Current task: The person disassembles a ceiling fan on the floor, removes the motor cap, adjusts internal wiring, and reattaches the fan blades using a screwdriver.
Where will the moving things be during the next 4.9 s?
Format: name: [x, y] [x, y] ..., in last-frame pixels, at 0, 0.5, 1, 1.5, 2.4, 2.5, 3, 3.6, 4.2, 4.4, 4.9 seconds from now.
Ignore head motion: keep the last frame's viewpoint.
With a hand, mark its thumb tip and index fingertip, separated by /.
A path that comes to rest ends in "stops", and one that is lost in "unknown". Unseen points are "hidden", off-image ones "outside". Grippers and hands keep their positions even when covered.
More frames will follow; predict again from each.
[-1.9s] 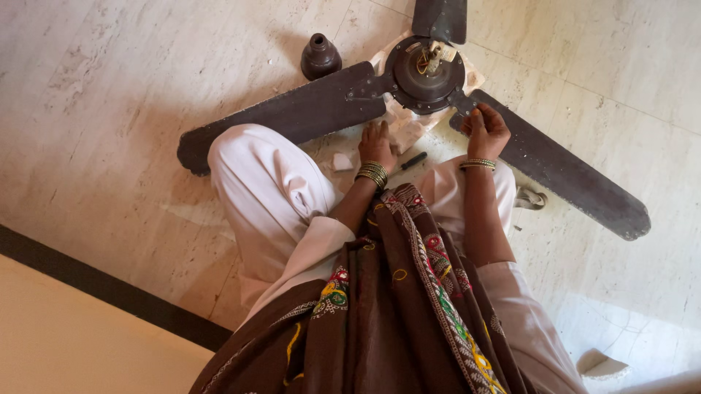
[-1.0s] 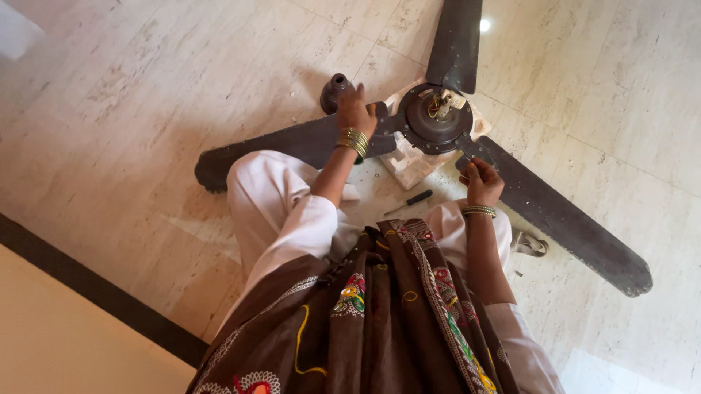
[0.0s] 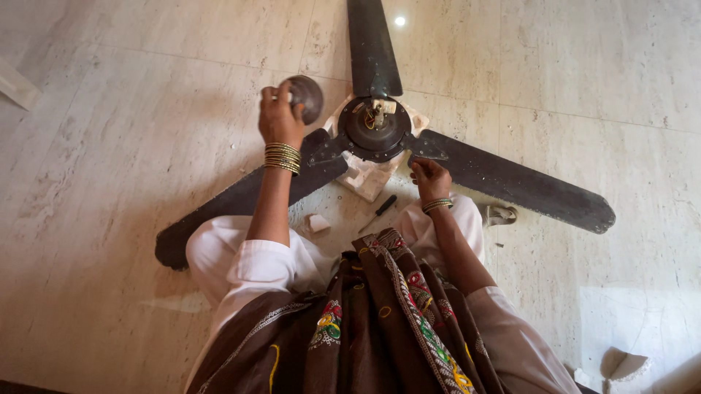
dark brown bell-shaped fan cap: [302, 100] [365, 203] [355, 213] [353, 215] [268, 143] [266, 139] [265, 147] [254, 153] stops
black-handled screwdriver: [382, 209] [382, 209] [382, 209] [382, 209] [382, 209] [382, 209] [382, 209] [382, 209] [374, 211] [372, 209] [368, 202]
left hand: [300, 107]/[290, 86] [363, 198]/[366, 176] [351, 201]/[356, 189] [354, 190]/[356, 184] [262, 126]/[251, 117] [261, 126]/[249, 114] [267, 138]/[250, 123] [313, 164]/[296, 142] [364, 225]/[363, 220] [368, 225]/[370, 217] [361, 202]/[361, 195]
right hand: [415, 165]/[414, 161] [406, 172]/[406, 167] [400, 175]/[400, 169] [393, 183]/[393, 177] [361, 216]/[353, 213] [361, 216]/[353, 213] [361, 216]/[352, 213] [359, 212]/[356, 204] [388, 209]/[379, 203] [384, 212]/[384, 209] [370, 202]/[370, 192]

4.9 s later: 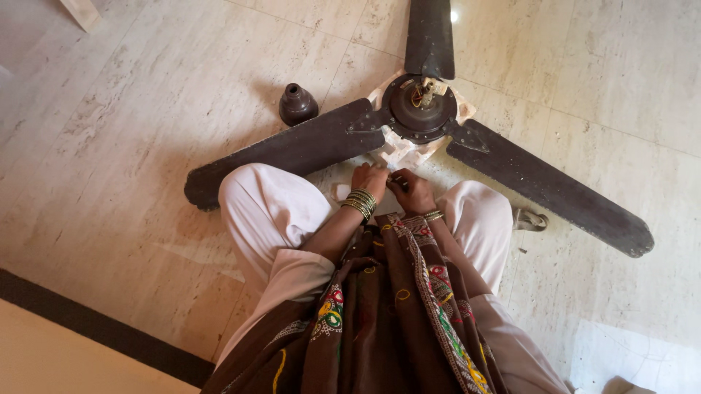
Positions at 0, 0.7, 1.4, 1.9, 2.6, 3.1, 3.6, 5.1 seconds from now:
black-handled screwdriver: [396, 181] [468, 132] [455, 115] [453, 113] [449, 107] [444, 106] [445, 107] [434, 107]
left hand: [383, 182]/[384, 175] [398, 180]/[395, 167] [398, 188]/[394, 180] [396, 189]/[391, 182] [395, 190]/[391, 181] [395, 190]/[392, 182] [393, 190]/[390, 184] [445, 111]/[443, 109]
right hand: [392, 183]/[394, 174] [468, 134]/[493, 114] [455, 121]/[465, 100] [457, 119]/[462, 96] [444, 108]/[451, 104] [442, 108]/[445, 101] [445, 112]/[439, 92] [446, 107]/[444, 96]

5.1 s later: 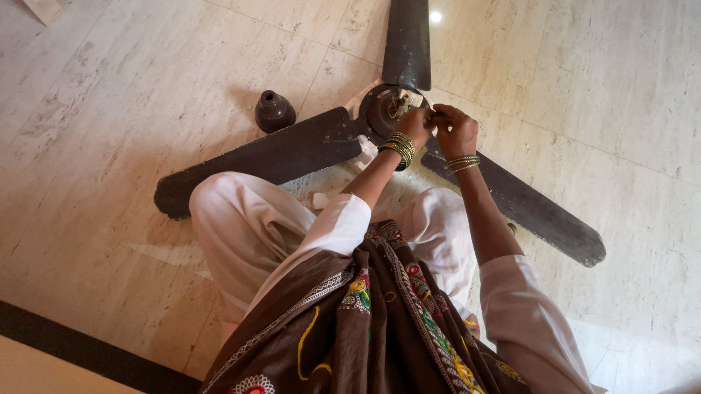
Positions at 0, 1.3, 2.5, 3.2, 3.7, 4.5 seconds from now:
black-handled screwdriver: [432, 117] [434, 117] [433, 117] [430, 118] [432, 118] [356, 150]
left hand: [434, 121]/[432, 119] [433, 121]/[433, 120] [435, 121]/[435, 116] [433, 124]/[430, 118] [431, 123]/[433, 118] [356, 146]/[360, 151]
right hand: [437, 117]/[436, 106] [439, 118]/[437, 107] [436, 119]/[436, 111] [435, 120]/[437, 113] [433, 118]/[433, 108] [422, 133]/[427, 130]

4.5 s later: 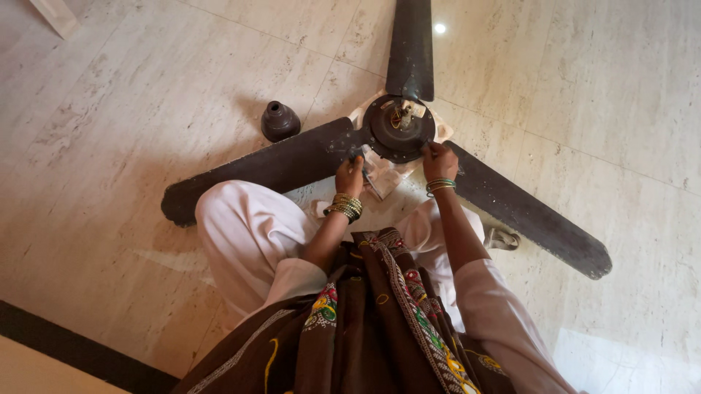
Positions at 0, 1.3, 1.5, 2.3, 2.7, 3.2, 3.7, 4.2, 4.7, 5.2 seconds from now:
black-handled screwdriver: [359, 162] [316, 171] [324, 170] [443, 153] [449, 134] stops
left hand: [360, 158]/[364, 163] [311, 161]/[313, 162] [323, 158]/[325, 159] [403, 200]/[401, 188] [422, 211]/[423, 192] [414, 204]/[413, 189] [410, 203]/[410, 189] [408, 202]/[406, 189] stops
right hand: [424, 146]/[428, 142] [360, 199]/[357, 196] [374, 189]/[373, 184] [446, 155]/[459, 139] [458, 135]/[461, 116] [454, 131]/[451, 113] [449, 127]/[448, 117] [454, 124]/[452, 115] stops

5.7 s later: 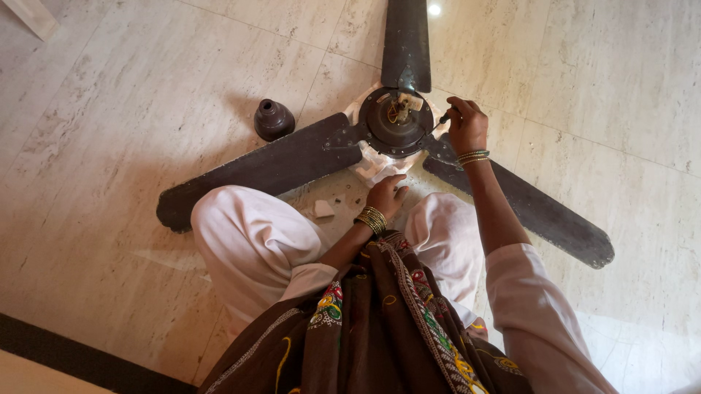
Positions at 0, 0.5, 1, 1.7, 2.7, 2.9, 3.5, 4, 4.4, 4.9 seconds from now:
left hand: [407, 188]/[404, 175] [408, 187]/[406, 174] [423, 147]/[420, 136] [446, 116]/[447, 95] [452, 120]/[451, 114] [448, 120]/[448, 115] [447, 120]/[444, 117] [448, 122]/[445, 118] [448, 122]/[444, 117] [442, 120]/[443, 115]
right hand: [452, 109]/[449, 99] [447, 106]/[449, 96] [439, 115]/[433, 101] [452, 108]/[454, 99] [456, 114]/[457, 103] [447, 117]/[450, 101] [449, 116]/[453, 106] [452, 114]/[453, 103] [452, 116]/[453, 105] [446, 117]/[447, 110]

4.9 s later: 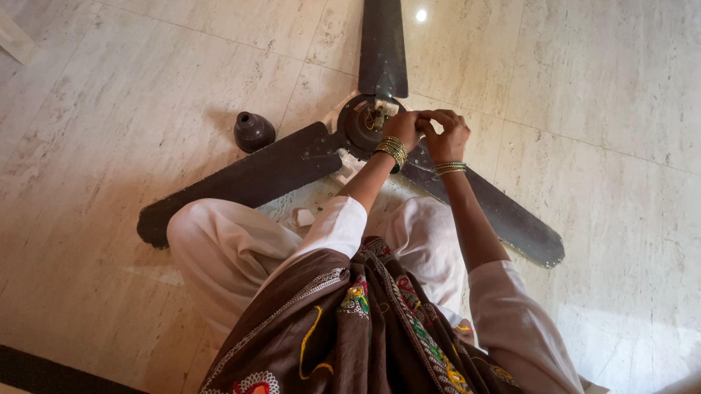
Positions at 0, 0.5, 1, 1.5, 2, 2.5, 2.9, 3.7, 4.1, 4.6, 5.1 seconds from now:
black-handled screwdriver: [421, 124] [423, 123] [419, 125] [420, 123] [418, 129] [417, 129] [386, 129] [373, 168] [372, 168] [328, 165] [318, 159]
left hand: [422, 125]/[424, 120] [425, 128]/[423, 125] [423, 128]/[418, 124] [421, 131]/[421, 122] [421, 127]/[418, 127] [423, 135]/[414, 131] [392, 136]/[388, 137] [376, 173]/[377, 178] [376, 172]/[377, 175] [330, 164]/[332, 167] [319, 158]/[321, 162]
right hand: [425, 122]/[426, 115] [429, 121]/[431, 111] [426, 123]/[428, 120] [425, 121]/[426, 112] [423, 124]/[425, 117] [426, 123]/[427, 116] [420, 131]/[422, 127] [410, 139]/[409, 139] [409, 136]/[408, 133] [356, 185]/[355, 181] [345, 197]/[343, 188]

